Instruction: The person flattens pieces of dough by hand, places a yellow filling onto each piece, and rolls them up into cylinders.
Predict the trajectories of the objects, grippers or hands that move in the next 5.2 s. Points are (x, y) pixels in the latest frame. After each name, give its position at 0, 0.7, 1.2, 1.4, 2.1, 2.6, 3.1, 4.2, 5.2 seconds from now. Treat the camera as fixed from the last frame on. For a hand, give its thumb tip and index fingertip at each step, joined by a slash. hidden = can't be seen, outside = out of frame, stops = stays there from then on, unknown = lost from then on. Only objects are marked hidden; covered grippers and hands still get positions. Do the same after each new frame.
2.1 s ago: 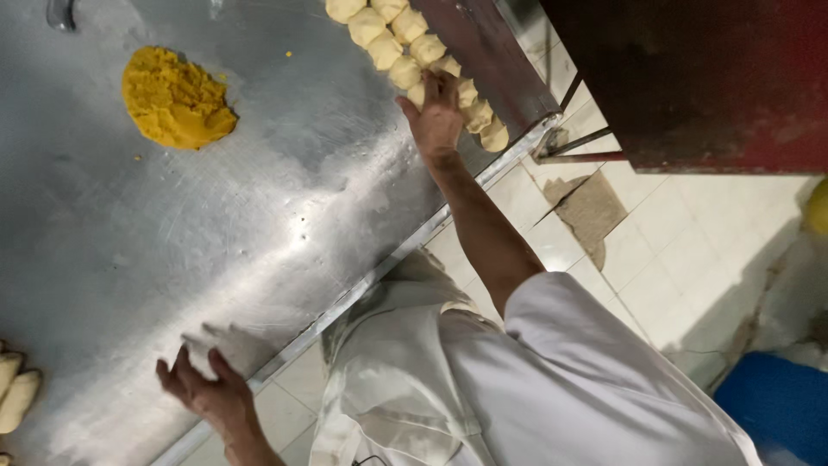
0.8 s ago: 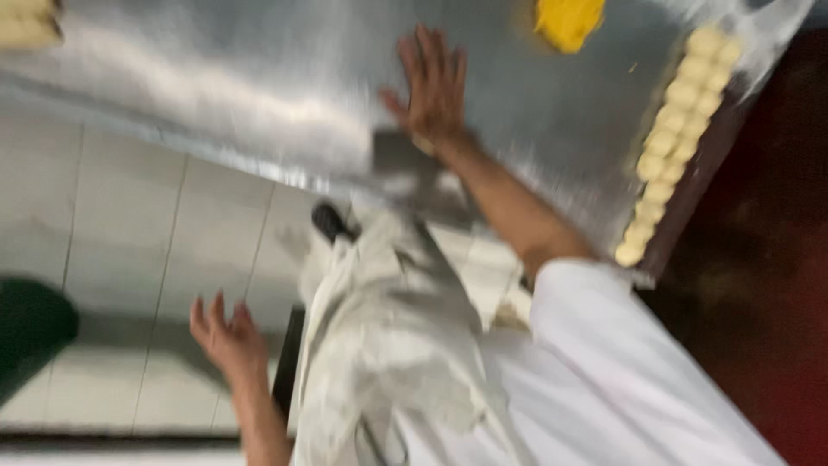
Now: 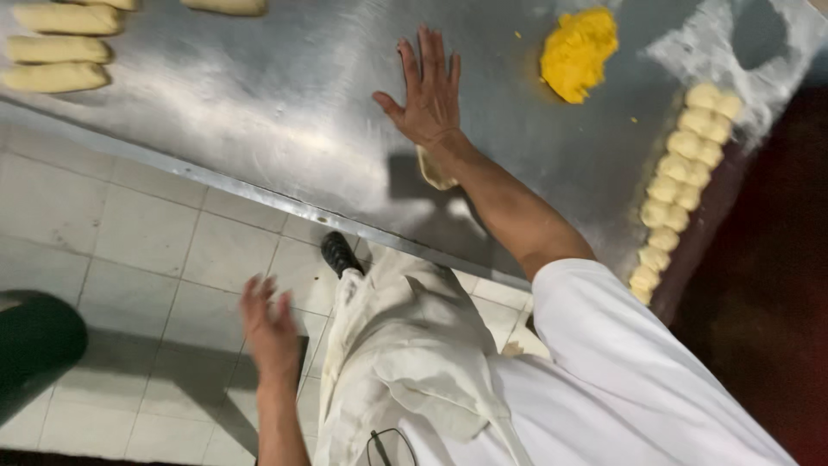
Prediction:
pale dough piece: (436, 166) (389, 142) (387, 151) (397, 162) stops
small lump of yellow filling: hidden hidden hidden hidden (657, 54) (629, 82) (379, 186) (449, 127) (449, 127)
left hand: (287, 286)/(272, 268) (390, 207)/(390, 178) (397, 232)/(403, 206) (390, 244)/(398, 224) (311, 304)/(305, 295) (301, 295)/(300, 285) (319, 224)/(312, 204) (373, 177)/(356, 149) (351, 204)/(345, 194)
right hand: (376, 97)/(403, 41) (403, 204)/(401, 182) (427, 198)/(422, 181) (517, 113)/(521, 97) (591, 49)/(596, 21) (607, 73)/(600, 66) (408, 155)/(411, 139) (544, 35)/(555, 8) (578, 29)/(592, 15)

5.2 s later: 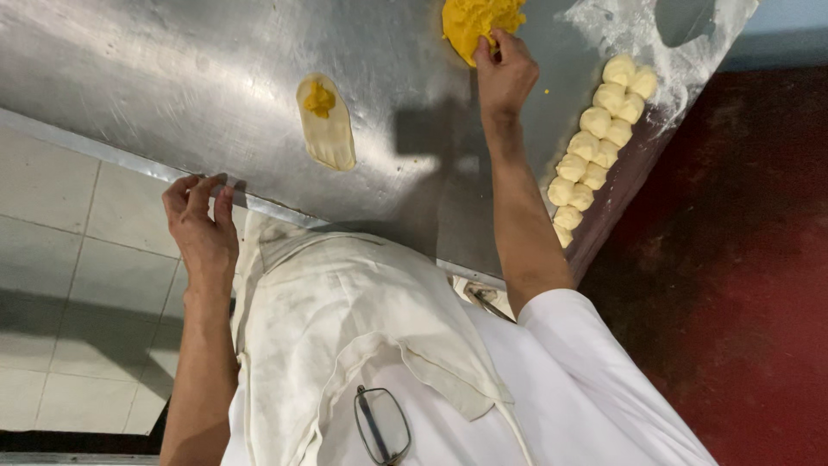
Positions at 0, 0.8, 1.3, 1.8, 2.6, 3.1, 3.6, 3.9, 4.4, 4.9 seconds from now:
pale dough piece: (326, 123) (267, 160) (272, 139) (279, 152) (272, 155) (272, 151) (278, 144) (279, 149) (279, 148) (283, 153)
small lump of yellow filling: (320, 98) (222, 123) (259, 114) (270, 132) (262, 137) (258, 120) (271, 135) (274, 139) (279, 143) (284, 147)
left hand: (222, 191)/(216, 178) (245, 139)/(241, 118) (222, 115)/(210, 83) (268, 133)/(259, 111) (227, 150)/(223, 144) (257, 137)/(233, 104) (259, 128)/(246, 101) (258, 137)/(253, 114) (269, 140)/(243, 103) (297, 223)/(287, 180)
right hand: (481, 42)/(494, 31) (261, 123)/(267, 113) (310, 108)/(284, 90) (276, 136)/(273, 115) (301, 137)/(306, 130) (275, 140)/(269, 97) (279, 133)/(274, 100) (283, 135)/(270, 110) (276, 142)/(279, 108) (315, 209)/(315, 167)

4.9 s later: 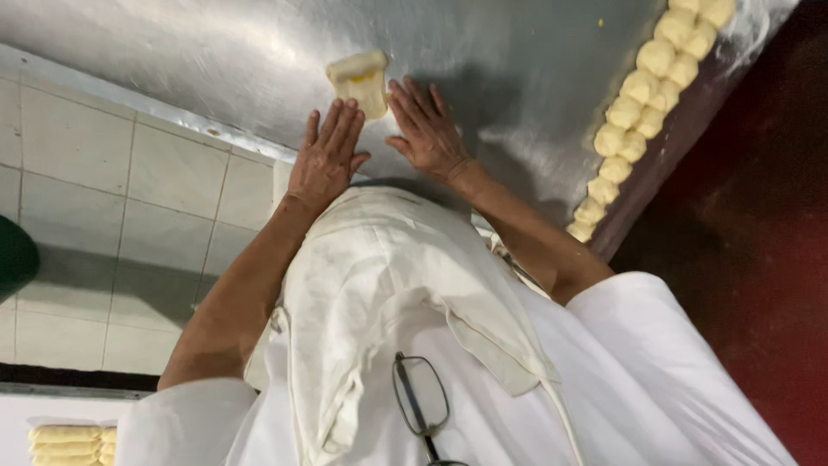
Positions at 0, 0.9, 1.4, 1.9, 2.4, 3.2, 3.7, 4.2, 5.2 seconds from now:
pale dough piece: (360, 83) (377, 104) (378, 103) (384, 101) (380, 102) (378, 63) (377, 37) (366, 51) (390, 143)
left hand: (370, 159)/(362, 112) (368, 93)/(364, 60) (371, 107)/(365, 68) (376, 117)/(372, 85) (371, 118)/(369, 85) (315, 144)/(306, 109) (290, 159)/(270, 126) (274, 170)/(260, 149) (336, 167)/(346, 161)
right hand: (387, 144)/(391, 98) (383, 89)/(379, 58) (381, 108)/(376, 71) (380, 116)/(378, 85) (384, 120)/(380, 81) outside (363, 41)/outside (350, 92)/(352, 53) (386, 140)/(389, 124)

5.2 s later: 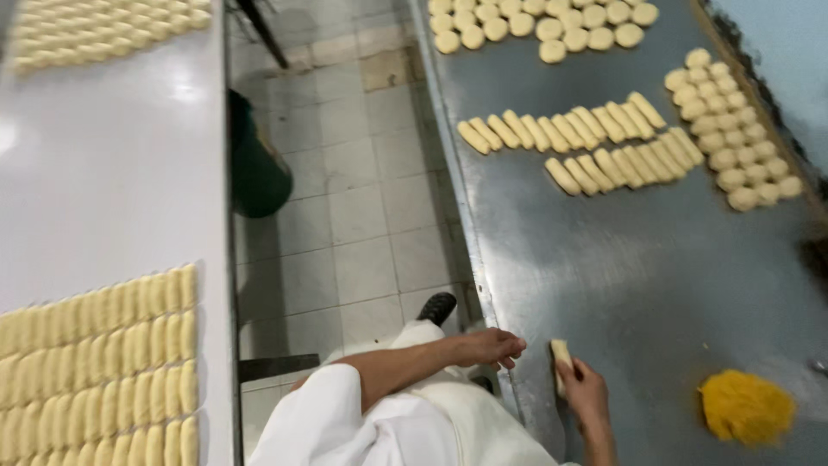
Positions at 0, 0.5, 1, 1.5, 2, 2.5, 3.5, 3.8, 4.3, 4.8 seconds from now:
pale dough piece: (561, 364) (501, 253) (550, 222) (604, 189) stops
pale dough piece: outside outside outside outside outside (609, 399) (616, 391) (627, 392) (634, 364) (594, 327)
left hand: (518, 340)/(519, 343) (498, 237)/(506, 246) (511, 185)/(507, 195) (510, 261)/(513, 262) (533, 295)/(526, 295) (503, 303)/(502, 302) (437, 329)/(429, 326) (442, 323)/(435, 319) (595, 366)/(611, 355) (566, 359)/(587, 343)
right hand: (557, 360)/(563, 355) (507, 317)/(532, 300) (536, 424)/(546, 422) outside outside (648, 429)/(680, 432) (626, 337)/(674, 329) (626, 324)/(675, 313) (645, 302)/(662, 290) (579, 368)/(593, 350)

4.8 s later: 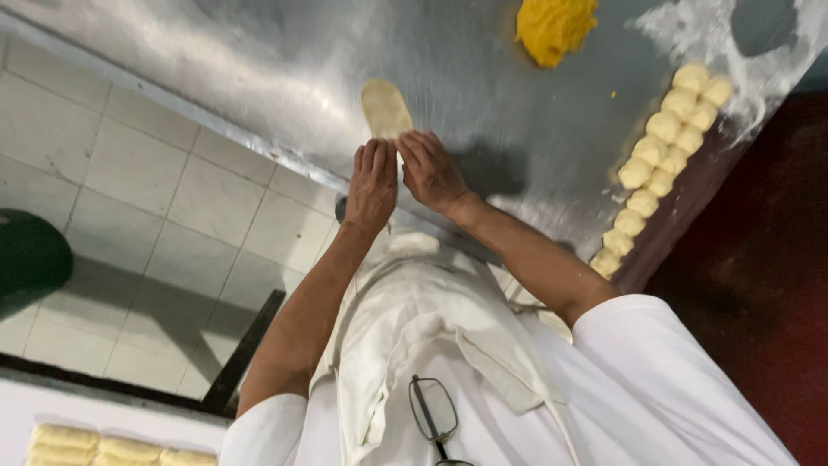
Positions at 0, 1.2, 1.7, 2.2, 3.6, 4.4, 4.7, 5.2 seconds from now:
pale dough piece: (387, 113) (372, 134) (372, 134) (372, 134) (372, 134) (372, 134) (375, 142) (375, 140)
small lump of yellow filling: hidden hidden (602, 41) (609, 58) (359, 130) (346, 127) (356, 132) (357, 134)
left hand: (389, 171)/(389, 140) (389, 200)/(390, 179) (336, 249)/(331, 239) (331, 227)/(328, 222) (323, 163)/(316, 141) (322, 125)/(304, 89) (355, 141)/(347, 111) (339, 140)/(338, 130)
right hand: (405, 165)/(399, 140) (556, 60)/(566, 43) (587, 49)/(600, 22) (617, 54)/(618, 47) (368, 129)/(368, 119) (381, 106)/(368, 86) (363, 131)/(355, 112) (374, 128)/(371, 115)

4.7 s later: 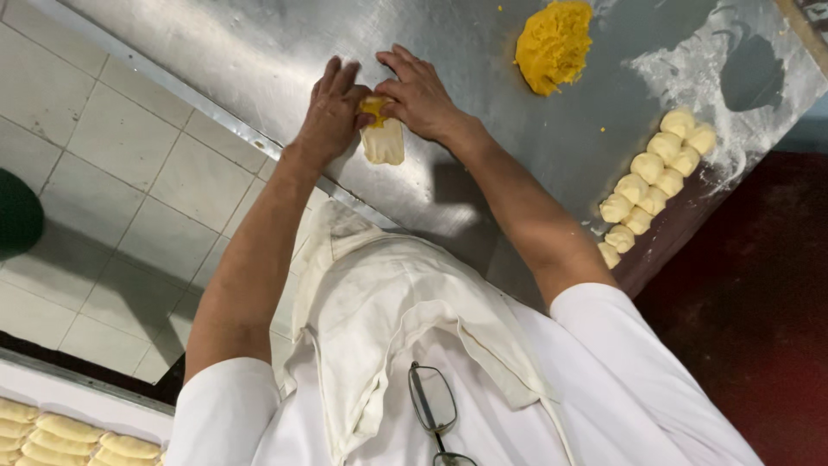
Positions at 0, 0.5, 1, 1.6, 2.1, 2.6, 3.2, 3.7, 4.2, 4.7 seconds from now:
pale dough piece: (380, 131) (380, 129) (380, 132) (379, 130) (376, 121) (377, 124) (413, 136) (406, 131) (397, 134) (412, 142)
left hand: (368, 122)/(366, 88) (352, 118)/(352, 108) (356, 124)/(352, 120) (366, 126)/(358, 102) (366, 104)/(354, 70) (368, 111)/(356, 86) (396, 143)/(392, 119) (404, 129)/(397, 114) (397, 137)/(397, 124) (406, 149)/(413, 124)
right hand: (379, 112)/(374, 90) (390, 111)/(388, 98) (384, 121)/(385, 110) (381, 120)/(379, 98) (382, 101)/(380, 71) (375, 113)/(381, 84) (413, 139)/(409, 119) (406, 128)/(408, 109) (409, 135)/(407, 114) (425, 149)/(425, 130)

